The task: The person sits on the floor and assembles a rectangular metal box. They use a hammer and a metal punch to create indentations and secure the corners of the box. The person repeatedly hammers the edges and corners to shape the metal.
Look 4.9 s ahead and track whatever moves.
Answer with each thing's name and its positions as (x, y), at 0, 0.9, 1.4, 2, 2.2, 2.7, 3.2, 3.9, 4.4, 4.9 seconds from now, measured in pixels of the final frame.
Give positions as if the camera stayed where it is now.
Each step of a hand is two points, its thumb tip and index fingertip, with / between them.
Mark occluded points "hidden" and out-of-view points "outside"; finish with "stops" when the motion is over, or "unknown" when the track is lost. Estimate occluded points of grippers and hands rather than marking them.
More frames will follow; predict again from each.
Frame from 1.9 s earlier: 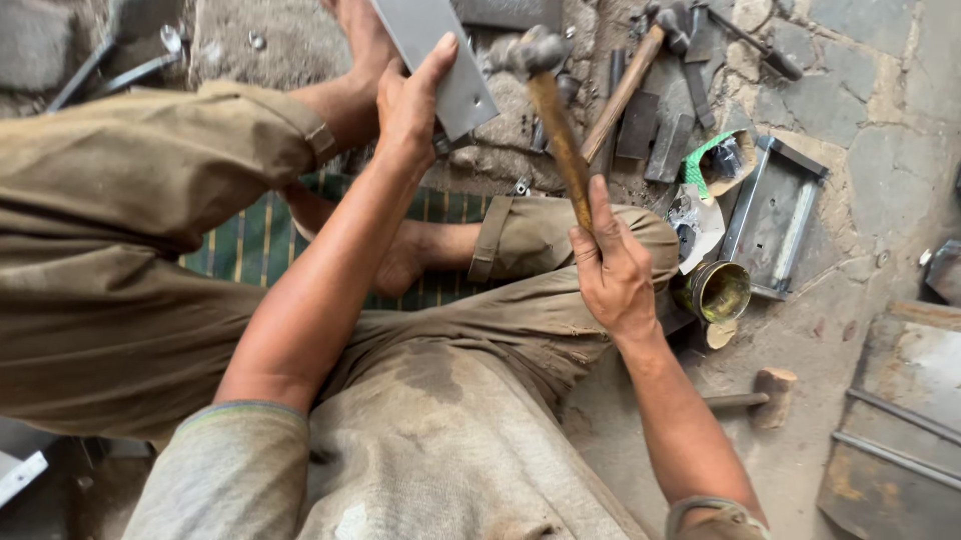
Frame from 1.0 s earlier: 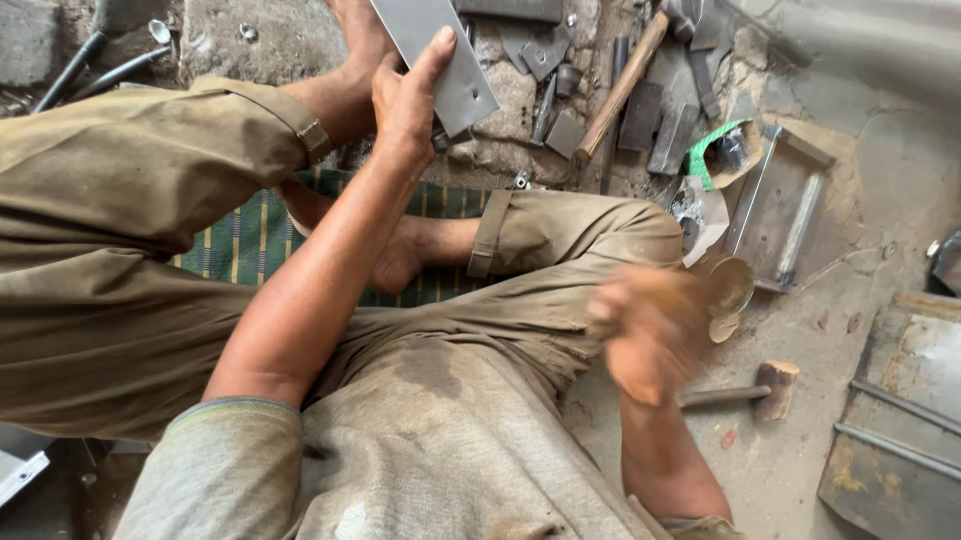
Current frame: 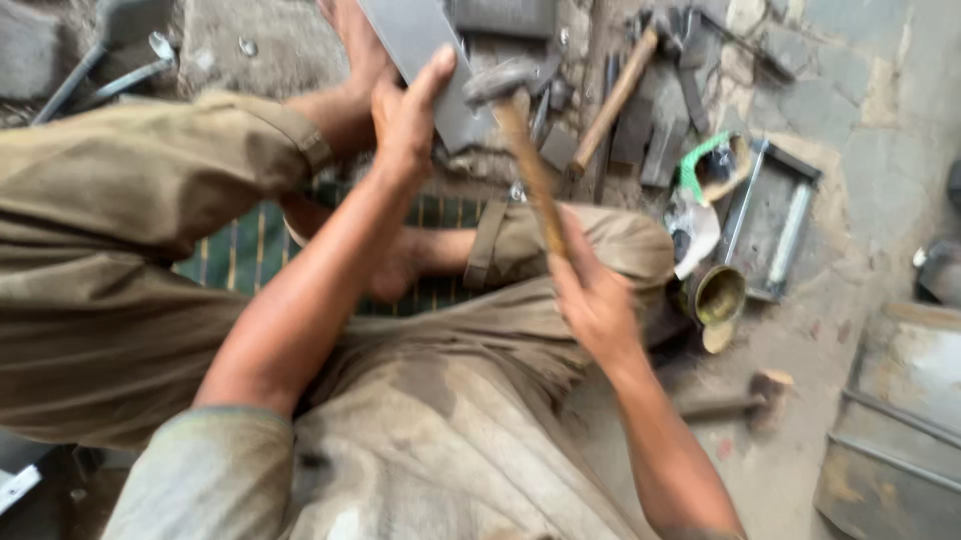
rectangular sheet metal box: (420, 45) (430, 46) (396, 4) (396, 4) (396, 4) (396, 4) (406, 18) (405, 28) (407, 30) (408, 13)
wooden-handled ball-peen hammer: (532, 172) (783, 290) (501, 255) (495, 263) stops
steel block with a hole: (447, 150) (452, 149) (366, 116) outside outside stops
left hand: (448, 58)/(432, 54) (450, 61)/(424, 61) (376, 98)/(379, 102) (212, 34)/outside (217, 43)/outside (433, 193)/(439, 162) outside outside outside outside
right hand: (570, 276)/(575, 269) (567, 278)/(584, 228) (499, 270)/(495, 253) (515, 143)/(522, 139) (515, 136)/(523, 138) (453, 186)/(444, 186) (501, 160)/(488, 153) (512, 175)/(501, 168) (506, 174)/(496, 165) outside

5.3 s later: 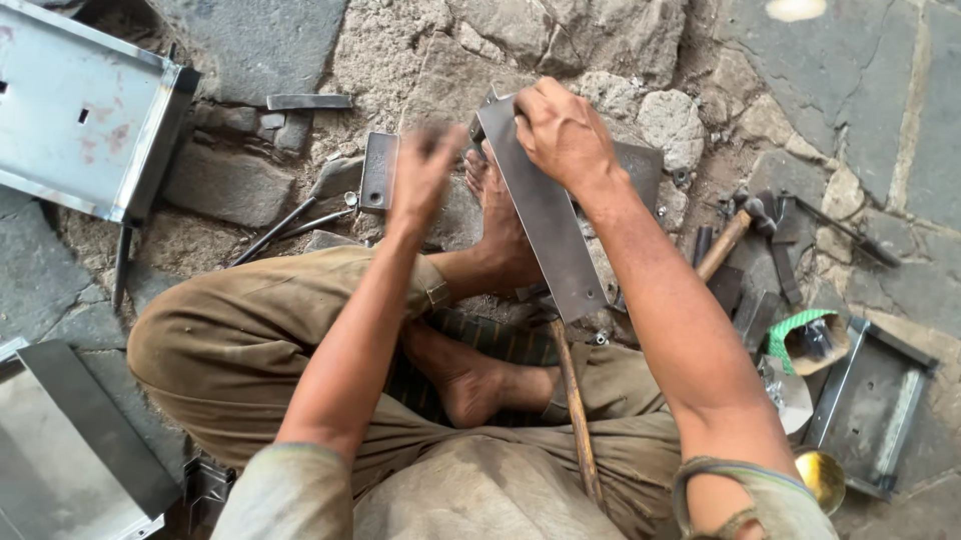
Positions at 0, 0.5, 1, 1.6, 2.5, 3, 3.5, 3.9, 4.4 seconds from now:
wooden-handled ball-peen hammer: (575, 402) (575, 402) (575, 402) (604, 411) (600, 159) (740, 232) outside outside (601, 180)
steel block with a hole: (378, 171) (426, 180) (451, 158) (486, 126) (482, 125) (483, 124) (488, 122) stops
left hand: (464, 143)/(442, 142) (435, 165)/(423, 166) (504, 134)/(511, 129) (518, 139)/(520, 125) (521, 148)/(520, 124) (523, 150)/(525, 130) (527, 152)/(529, 131) (532, 144)/(535, 123) (535, 146)/(534, 128)
right hand: (520, 121)/(524, 112) (512, 112)/(517, 104) (520, 108)/(520, 94) (585, 405)/(598, 406) (640, 231)/(634, 248) (727, 254)/(698, 269) (697, 281)/(682, 264) (821, 297)/(758, 300) (688, 222)/(666, 256)

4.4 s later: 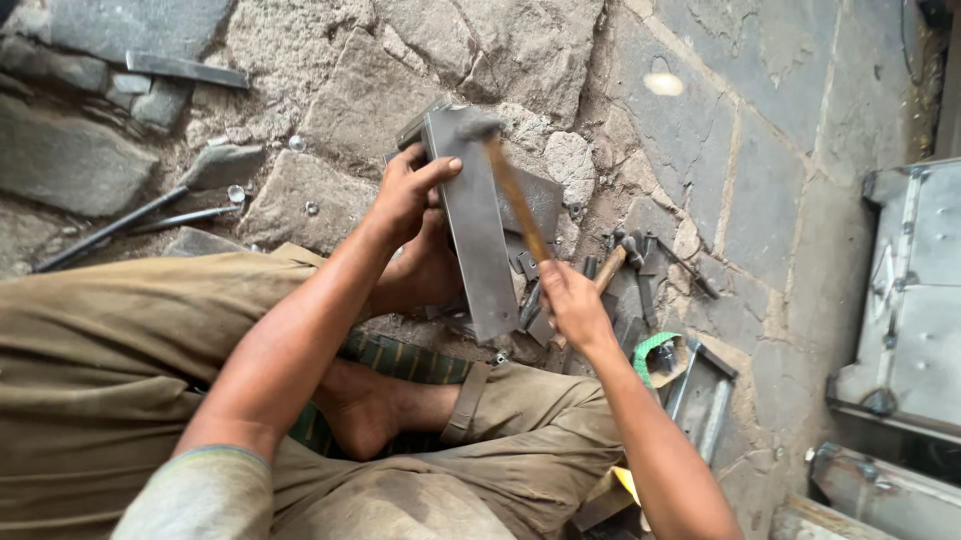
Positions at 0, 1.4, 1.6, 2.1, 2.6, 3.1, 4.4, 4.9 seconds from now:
rectangular sheet metal box: (473, 222) (447, 191) (490, 145) (453, 212) (430, 196) (444, 212) (447, 220) (447, 224)
wooden-handled ball-peen hammer: (520, 210) (552, 271) stops
steel block with a hole: (411, 138) (282, 180) stops
left hand: (454, 165)/(451, 147) (319, 125)/(298, 112) (386, 162)/(414, 177) (462, 222)/(468, 190) (427, 203)/(426, 172) (427, 226)/(417, 194) (445, 292)/(450, 280) (445, 291)/(449, 278)
right hand: (591, 257)/(567, 285) (443, 170)/(489, 154) (501, 189)/(545, 163) (512, 288)/(515, 279) (508, 278)/(509, 278) (498, 296)/(505, 289) (440, 388)/(433, 384) (438, 390)/(430, 385)

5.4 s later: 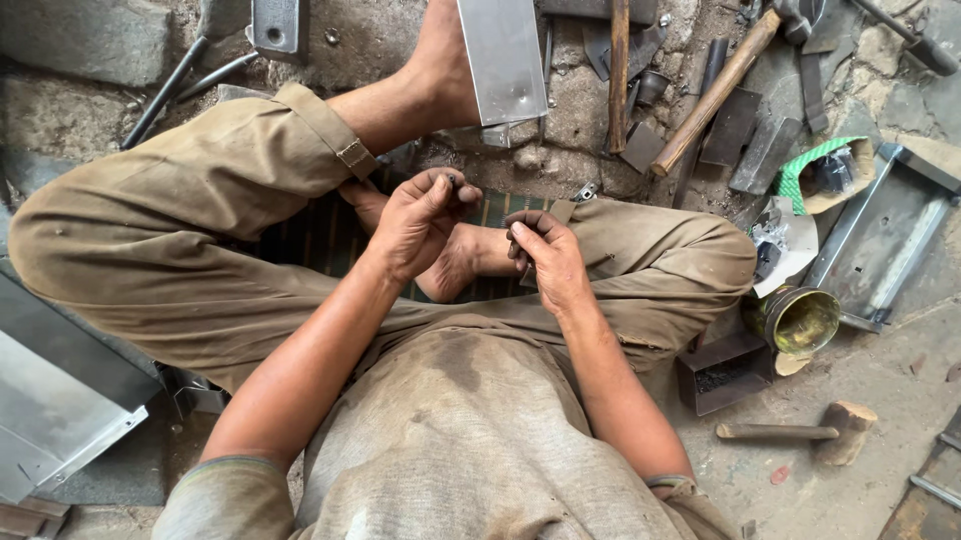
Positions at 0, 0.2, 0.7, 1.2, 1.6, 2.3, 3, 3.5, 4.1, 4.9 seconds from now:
rectangular sheet metal box: (499, 30) (499, 30) (490, 24) (491, 22) (491, 20) (486, 15) (485, 12) outside outside outside
steel block with a hole: (276, 15) (276, 15) (276, 15) (276, 15) (276, 15) (276, 15) (276, 15) (276, 15) outside (495, 119)
left hand: (439, 181)/(454, 180) (439, 163)/(453, 160) (502, 114)/(509, 96) (506, 110)/(513, 103) (506, 108)/(513, 101) (502, 108)/(508, 109) (491, 113)/(502, 99) (463, 114)/(498, 100) outside (519, 18)/outside
right hand: (518, 228)/(511, 224) (514, 229)/(508, 224) (513, 235)/(507, 227) (516, 234)/(510, 226) (518, 231)/(512, 223) (539, 187)/(534, 179) (529, 187)/(527, 177) (516, 101)/(525, 93) (515, 102)/(525, 89) (531, 99)/(538, 76)

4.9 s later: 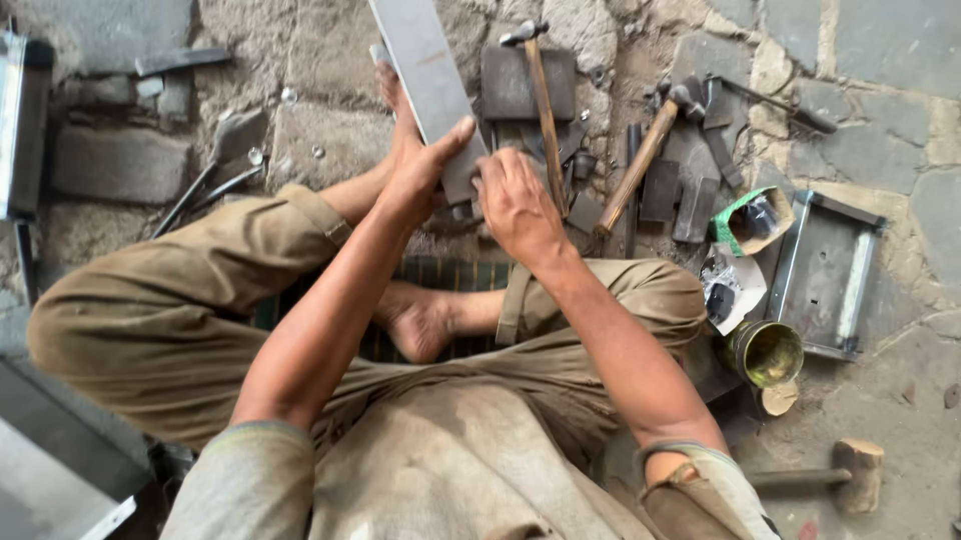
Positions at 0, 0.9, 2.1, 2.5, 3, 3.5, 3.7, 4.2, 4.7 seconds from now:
rectangular sheet metal box: (428, 87) (451, 107) (463, 102) (463, 107) (473, 112) (463, 104) (459, 109) (424, 90) (449, 141)
wooden-handled ball-peen hammer: (544, 117) (629, 193) (681, 239) (672, 231) (883, 515) (552, 307) (534, 311) (531, 325) (531, 325)
steel block with a hole: (447, 198) (443, 192) (454, 198) (458, 198) (462, 199) (459, 198) (397, 172) (268, 107) (277, 117)
left hand: (463, 125)/(422, 79) (472, 125)/(445, 110) (486, 115)/(481, 113) (484, 122)/(473, 111) (494, 125)/(469, 120) (464, 121)/(458, 121) (390, 118)/(404, 133) (294, 108)/(221, 78) (321, 146)/(299, 124)
right hand: (479, 182)/(481, 164) (591, 275)/(621, 227) (664, 330)/(648, 326) (652, 352)/(643, 314) (723, 413)/(690, 363) (569, 324)/(553, 329) (534, 309)/(553, 287) (462, 218)/(494, 195) (523, 228)/(527, 210)

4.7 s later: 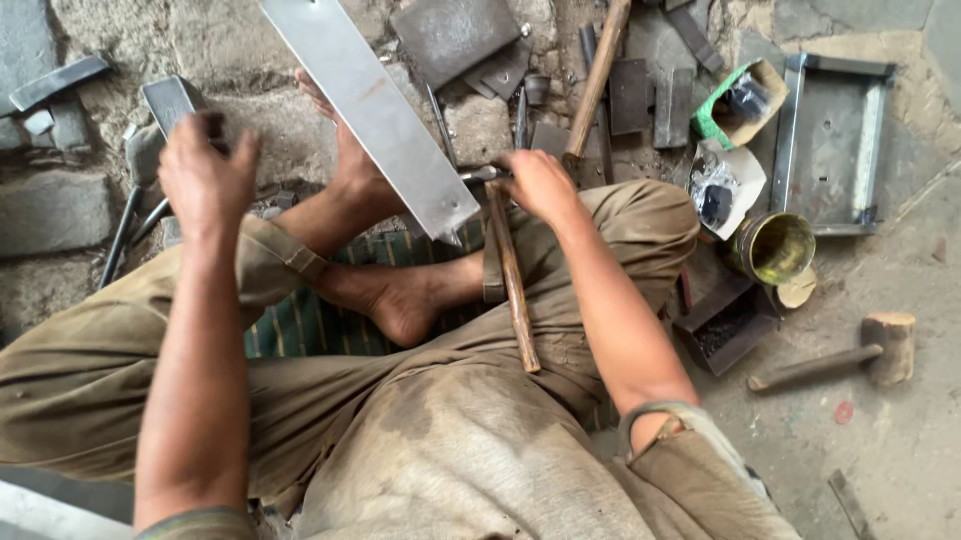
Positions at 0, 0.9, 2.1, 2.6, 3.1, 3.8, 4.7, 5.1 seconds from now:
rectangular sheet metal box: (369, 108) (369, 108) (396, 129) (405, 128) (416, 131) (413, 124) (413, 124) (408, 134)
thin metal punch: hidden hidden hidden outside (343, 40) (463, 110) stops
left hand: (248, 140)/(215, 122) (359, 190)/(348, 153) (340, 51)/(340, 46) (352, 45)/(351, 31) (353, 42)/(357, 31) (322, 124)/(324, 104) (340, 103)/(346, 101) (355, 51)/(348, 38)
right hand: (490, 175)/(490, 154) (376, 155)/(368, 160) (453, 141)/(469, 135) outside (336, 17)/(326, 13) (474, 128)/(483, 113) (631, 200)/(647, 180) (626, 200)/(642, 178)

